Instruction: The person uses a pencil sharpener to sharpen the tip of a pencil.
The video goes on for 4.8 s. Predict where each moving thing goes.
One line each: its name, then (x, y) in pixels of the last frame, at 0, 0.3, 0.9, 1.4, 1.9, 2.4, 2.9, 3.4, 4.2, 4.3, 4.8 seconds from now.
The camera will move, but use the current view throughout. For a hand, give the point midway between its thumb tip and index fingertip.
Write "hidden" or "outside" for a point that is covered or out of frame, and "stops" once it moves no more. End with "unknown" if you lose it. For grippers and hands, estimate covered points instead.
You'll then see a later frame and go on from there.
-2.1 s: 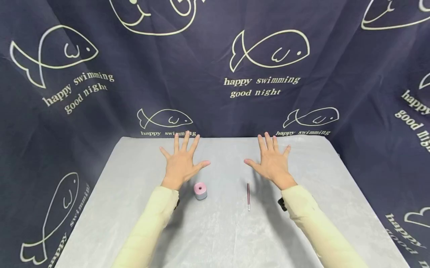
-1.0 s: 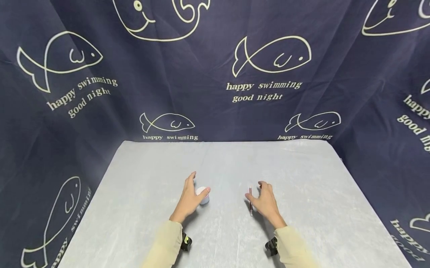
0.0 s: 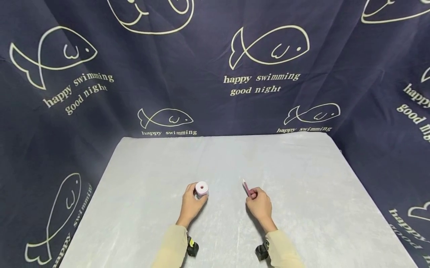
pale blue pencil sharpener with pink lid: (202, 190) (204, 189) (213, 184) (216, 191) (212, 193) (217, 203) (219, 203) (209, 203) (213, 196) (214, 195) (219, 201)
red pencil: (248, 191) (249, 189) (236, 189) (236, 192) (231, 194) (230, 204) (232, 203) (223, 203) (229, 197) (228, 195) (231, 200)
left hand: (207, 190) (211, 189) (218, 186) (221, 191) (220, 192) (224, 200) (229, 203) (219, 202) (224, 195) (224, 194) (230, 201)
right hand: (254, 196) (254, 191) (241, 190) (238, 193) (234, 193) (233, 204) (235, 204) (230, 202) (234, 197) (236, 195) (237, 202)

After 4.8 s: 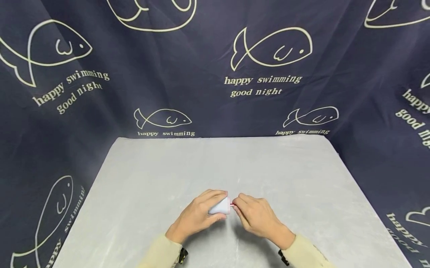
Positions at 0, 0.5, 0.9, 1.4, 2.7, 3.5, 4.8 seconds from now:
pale blue pencil sharpener with pink lid: (220, 206) (222, 212) (218, 212) (217, 218) (218, 227) (220, 213) (225, 219)
red pencil: (233, 205) (234, 212) (232, 211) (231, 216) (231, 224) (235, 212) (234, 218)
left hand: (231, 206) (234, 211) (229, 211) (232, 212) (231, 220) (232, 211) (236, 218)
right hand: (238, 207) (240, 217) (234, 216) (240, 217) (239, 225) (235, 214) (239, 224)

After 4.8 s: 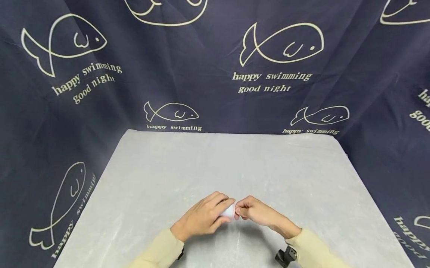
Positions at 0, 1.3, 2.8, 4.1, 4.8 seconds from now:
right hand: (242, 217) (242, 217) (242, 222) (242, 212) (241, 209)

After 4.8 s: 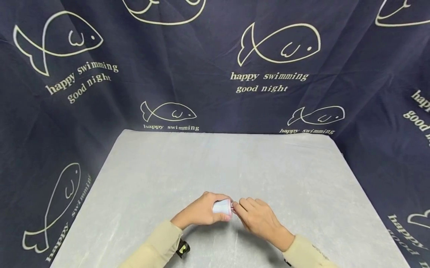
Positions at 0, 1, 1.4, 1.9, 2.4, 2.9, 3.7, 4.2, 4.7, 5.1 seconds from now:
pale blue pencil sharpener with pink lid: (222, 207) (218, 211) (217, 207) (220, 205) (227, 214) (228, 214) (220, 204) (225, 212) (225, 208) (222, 205)
left hand: (237, 213) (229, 212) (229, 207) (234, 211) (235, 216) (237, 213) (237, 209) (237, 216) (238, 212) (236, 208)
right hand: (239, 209) (233, 212) (238, 209) (240, 207) (240, 220) (241, 213) (242, 206) (240, 217) (241, 215) (241, 209)

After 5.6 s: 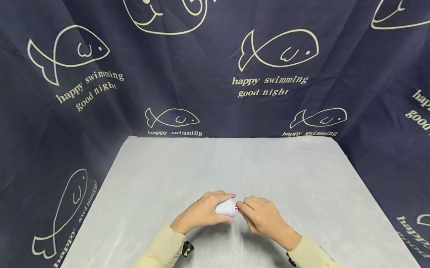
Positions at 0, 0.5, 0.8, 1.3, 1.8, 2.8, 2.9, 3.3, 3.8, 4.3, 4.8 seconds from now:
pale blue pencil sharpener with pink lid: (226, 208) (237, 222) (233, 218) (225, 213) (235, 219) (225, 216) (225, 216) (230, 218) (226, 209) (226, 207) (235, 214)
red pencil: (238, 208) (247, 221) (245, 214) (238, 214) (238, 215) (237, 217) (237, 217) (241, 217) (238, 212) (239, 210) (244, 213)
left hand: (239, 210) (248, 224) (243, 219) (240, 220) (242, 220) (240, 222) (242, 222) (244, 222) (241, 217) (243, 217) (245, 215)
right hand: (243, 209) (250, 226) (245, 220) (243, 216) (246, 222) (243, 218) (242, 219) (243, 221) (245, 213) (243, 211) (246, 216)

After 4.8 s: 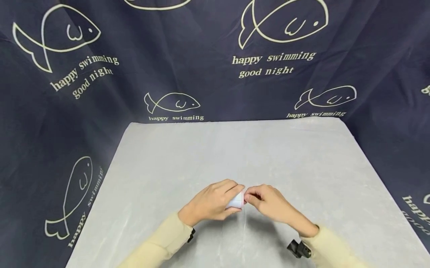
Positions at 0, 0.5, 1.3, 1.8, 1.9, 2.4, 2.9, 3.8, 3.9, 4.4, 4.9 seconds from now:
pale blue pencil sharpener with pink lid: (236, 199) (227, 194) (241, 208) (230, 200) (228, 198) (228, 200) (236, 203) (228, 197) (228, 198) (231, 203) (229, 196)
right hand: (248, 202) (245, 198) (249, 212) (245, 203) (246, 201) (243, 206) (249, 205) (245, 200) (244, 201) (242, 204) (244, 197)

